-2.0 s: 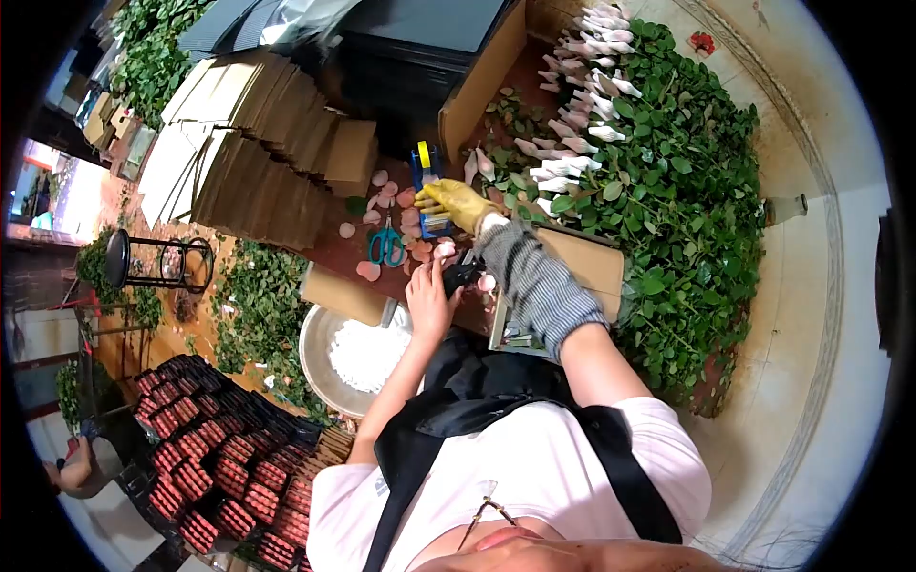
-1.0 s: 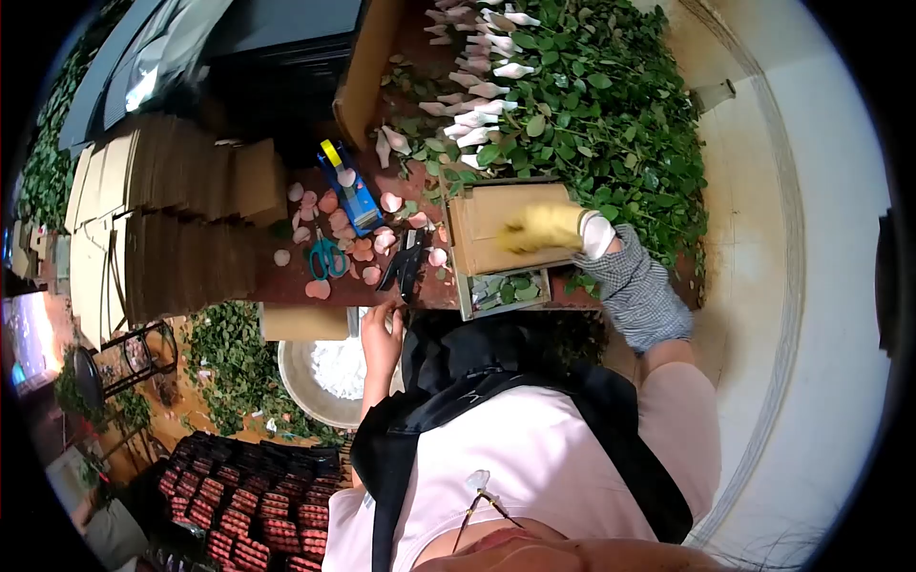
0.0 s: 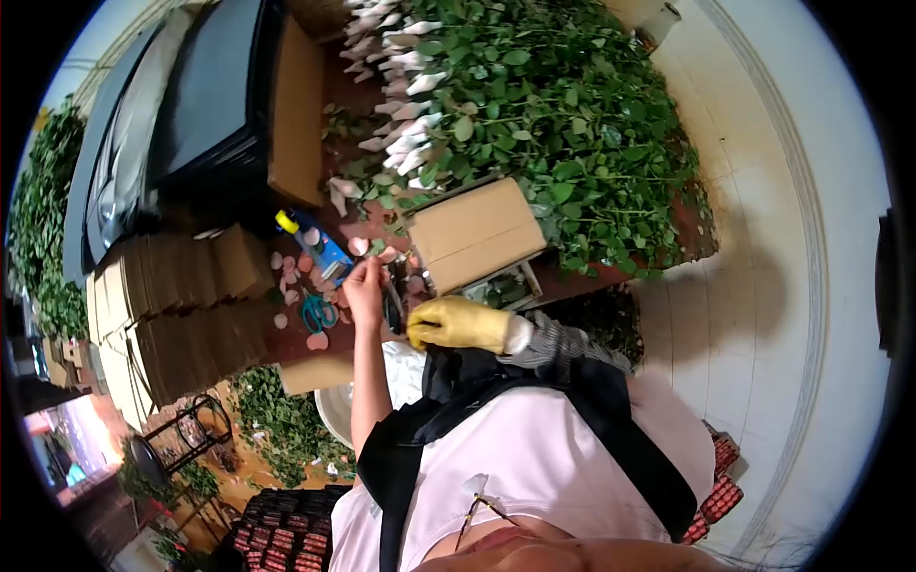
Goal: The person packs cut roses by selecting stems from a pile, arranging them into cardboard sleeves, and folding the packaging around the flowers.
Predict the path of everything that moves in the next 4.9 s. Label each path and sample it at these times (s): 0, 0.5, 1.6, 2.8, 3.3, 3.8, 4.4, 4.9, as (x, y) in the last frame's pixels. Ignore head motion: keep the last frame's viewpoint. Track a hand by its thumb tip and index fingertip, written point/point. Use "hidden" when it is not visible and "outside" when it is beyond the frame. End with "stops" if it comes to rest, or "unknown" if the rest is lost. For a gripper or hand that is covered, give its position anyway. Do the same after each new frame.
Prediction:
rose bouquet wrapped in brown cardboard: (501, 226) (501, 226) (521, 220) (696, 253) (488, 319) (459, 548) outside outside
left hand: (376, 256)/(386, 268) (510, 154)/(509, 143) (448, 263)/(444, 276) (527, 269)/(526, 218) (542, 387)/(448, 379) (538, 497)/(479, 527) outside outside
right hand: (416, 331)/(418, 334) (581, 214)/(573, 230) (559, 271)/(549, 263) (717, 234)/(691, 187) (446, 299)/(416, 293) (425, 544)/(412, 539) outside outside

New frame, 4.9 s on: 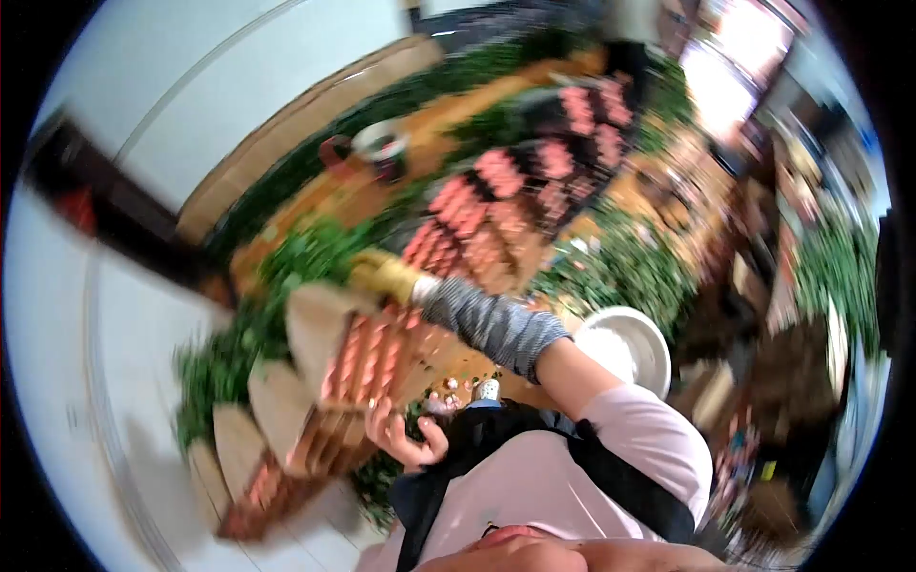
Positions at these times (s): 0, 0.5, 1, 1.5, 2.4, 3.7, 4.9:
black corrugated wrapping sheet with clear film: hidden hidden hidden hidden hidden (767, 569) (688, 552)
left hand: (422, 417)/(393, 410) (645, 400)/(657, 381) (701, 545)/(711, 546) (819, 452)/(822, 449) unknown
right hand: (359, 273)/(354, 265) (642, 440)/(643, 434) (690, 563)/(701, 558) (707, 555)/(714, 556) (707, 555)/(716, 556) unknown

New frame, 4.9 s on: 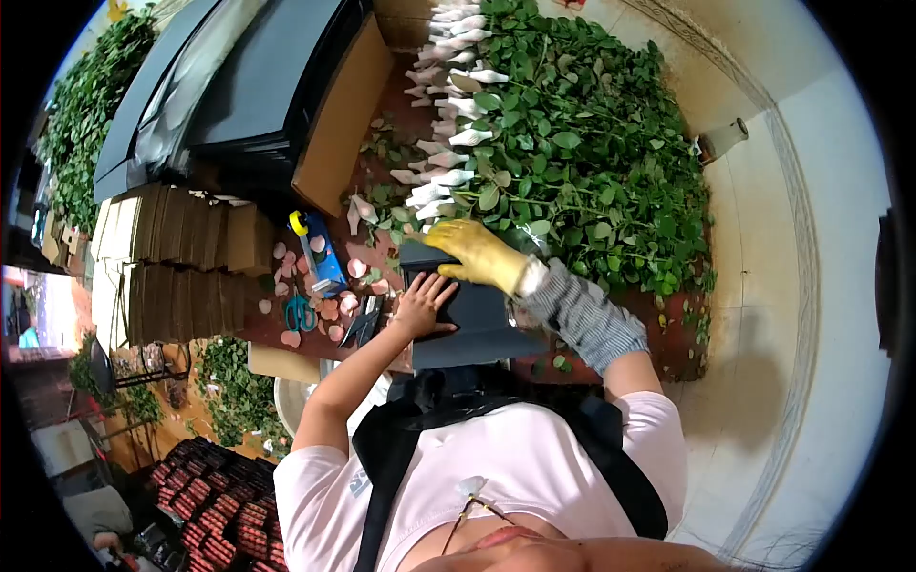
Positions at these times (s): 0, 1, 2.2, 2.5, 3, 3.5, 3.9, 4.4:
small brown cardboard insert: hidden (259, 375) (403, 323) (439, 297) (437, 301) (429, 293) (434, 298) (441, 293)
leafy long-stemmed rose: hidden hidden hidden hidden hidden hidden (598, 188) (572, 329)
left hand: (455, 327)/(455, 283) (298, 335)/(294, 329) (384, 315)/(390, 319) (431, 303)/(422, 306) (449, 310)/(446, 309) (443, 320)/(434, 297) (449, 319)/(435, 299) (451, 319)/(454, 316)
right hand: (439, 273)/(435, 245) (473, 323)/(449, 277) (475, 315)/(451, 278) (466, 306)/(455, 282) (454, 296)/(445, 284) (496, 346)/(482, 329) (593, 185)/(594, 177) (567, 328)/(561, 322)

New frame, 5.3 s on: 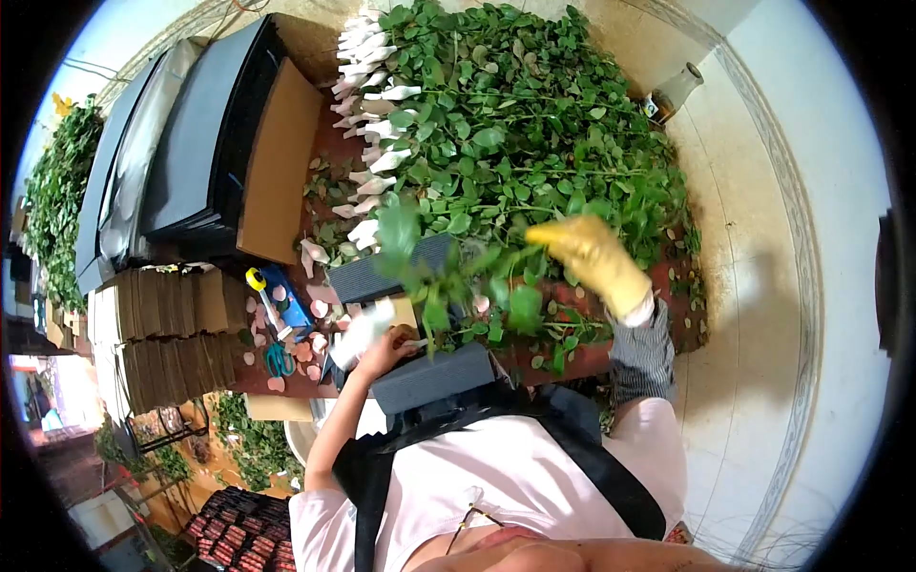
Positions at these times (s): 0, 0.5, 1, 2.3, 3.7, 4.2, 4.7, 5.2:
leafy long-stemmed rose: (494, 265) (530, 323) (525, 327) (525, 327) hidden hidden hidden hidden
leafy long-stemmed rose: hidden hidden hidden (546, 165) (535, 315) (525, 312) hidden hidden
leafy long-stemmed rose: hidden hidden hidden hidden hidden (553, 179) (499, 265) (512, 313)
left hand: (415, 348)/(409, 334) (413, 348)/(410, 322) (413, 351)/(412, 322) (413, 350)/(405, 328) (407, 338)/(404, 322) (402, 345)/(394, 317) (401, 343)/(396, 323) (405, 341)/(398, 314)
right hand: (548, 241)/(527, 234) (519, 328)/(510, 320) (523, 193)/(524, 186) (540, 175)/(539, 163) (551, 318)/(548, 306) (566, 187)/(566, 164) (583, 244)/(566, 231) (520, 303)/(522, 305)

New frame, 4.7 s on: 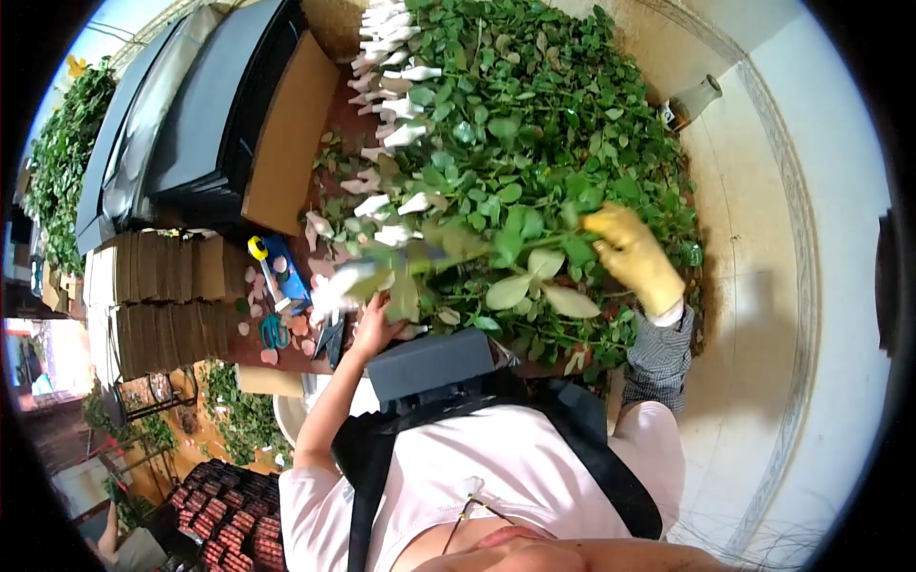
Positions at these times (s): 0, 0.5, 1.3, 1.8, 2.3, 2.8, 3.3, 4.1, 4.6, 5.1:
black corrugated wrapping sheet with clear film: (422, 322) (422, 322) (419, 315) (420, 303) stops
leafy long-stemmed rose: (508, 250) (513, 303) hidden hidden hidden hidden hidden hidden hidden hidden
leafy long-stemmed rose: hidden hidden hidden (555, 104) (625, 87) (604, 104) (523, 274) (509, 274) stops
white mesh bud sleeve: hidden hidden hidden hidden hidden hidden (405, 332) (398, 331) (378, 331) hidden
white mesh bud sleeve: hidden hidden hidden (416, 72) (566, 114) (464, 205) (391, 276) (386, 283) stops
left hand: (400, 324)/(396, 303) (404, 322)/(399, 294) (401, 323)/(398, 295) (401, 324)/(397, 298) (400, 323)/(398, 297) (401, 321)/(398, 293) (403, 321)/(398, 296) (390, 325)/(382, 336) (354, 329)/(357, 335) (371, 314)/(369, 319)
right hand: (593, 238)/(578, 223) (521, 293)/(523, 296) (413, 268)/(403, 236) (559, 108)/(558, 106) (663, 109)/(662, 96) (706, 214)/(695, 189) (550, 286)/(544, 277) (420, 326)/(425, 324) (423, 325)/(429, 324) (421, 313)/(424, 311)

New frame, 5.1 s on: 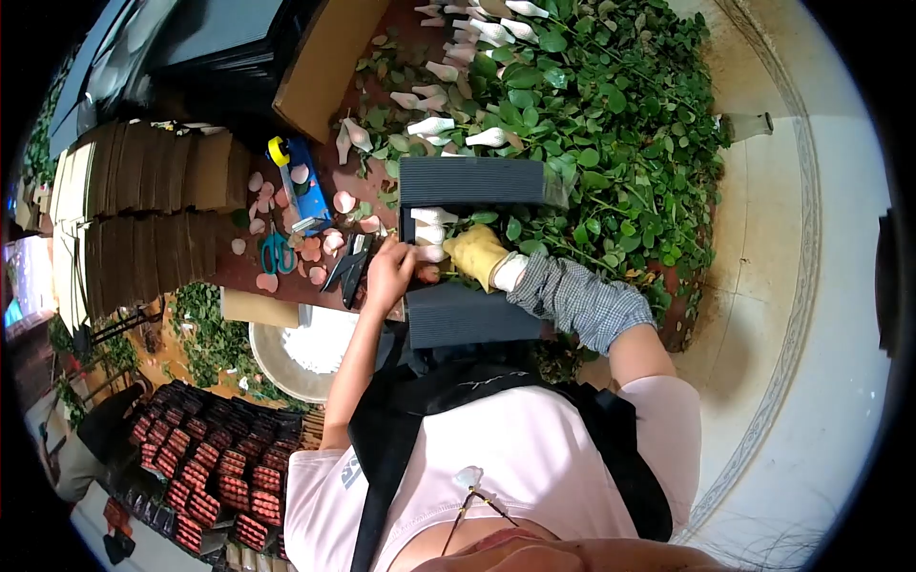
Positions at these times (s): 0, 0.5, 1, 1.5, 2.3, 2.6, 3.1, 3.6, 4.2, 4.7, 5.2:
white mesh bud sleeve: (432, 216) (432, 216) (432, 216) (374, 231) hidden hidden hidden hidden hidden hidden hidden
left hand: (407, 249)/(403, 254) (428, 233)/(419, 230) (407, 236)/(397, 236) (366, 228)/(367, 234) (314, 340)/(285, 332) (383, 265)/(374, 253) (434, 228)/(422, 216) (425, 226)/(415, 215) (400, 213)/(396, 218) (400, 253)/(401, 258) (401, 268)/(405, 264)
right hand: (455, 256)/(458, 254) (461, 246)/(464, 240) (459, 234)/(466, 226) (462, 231)/(464, 217) (460, 235)/(457, 213) (457, 242)/(450, 219) (457, 233)/(452, 214) (458, 231)/(458, 211) (459, 235)/(456, 213) (448, 246)/(444, 230) (438, 266)/(442, 233)

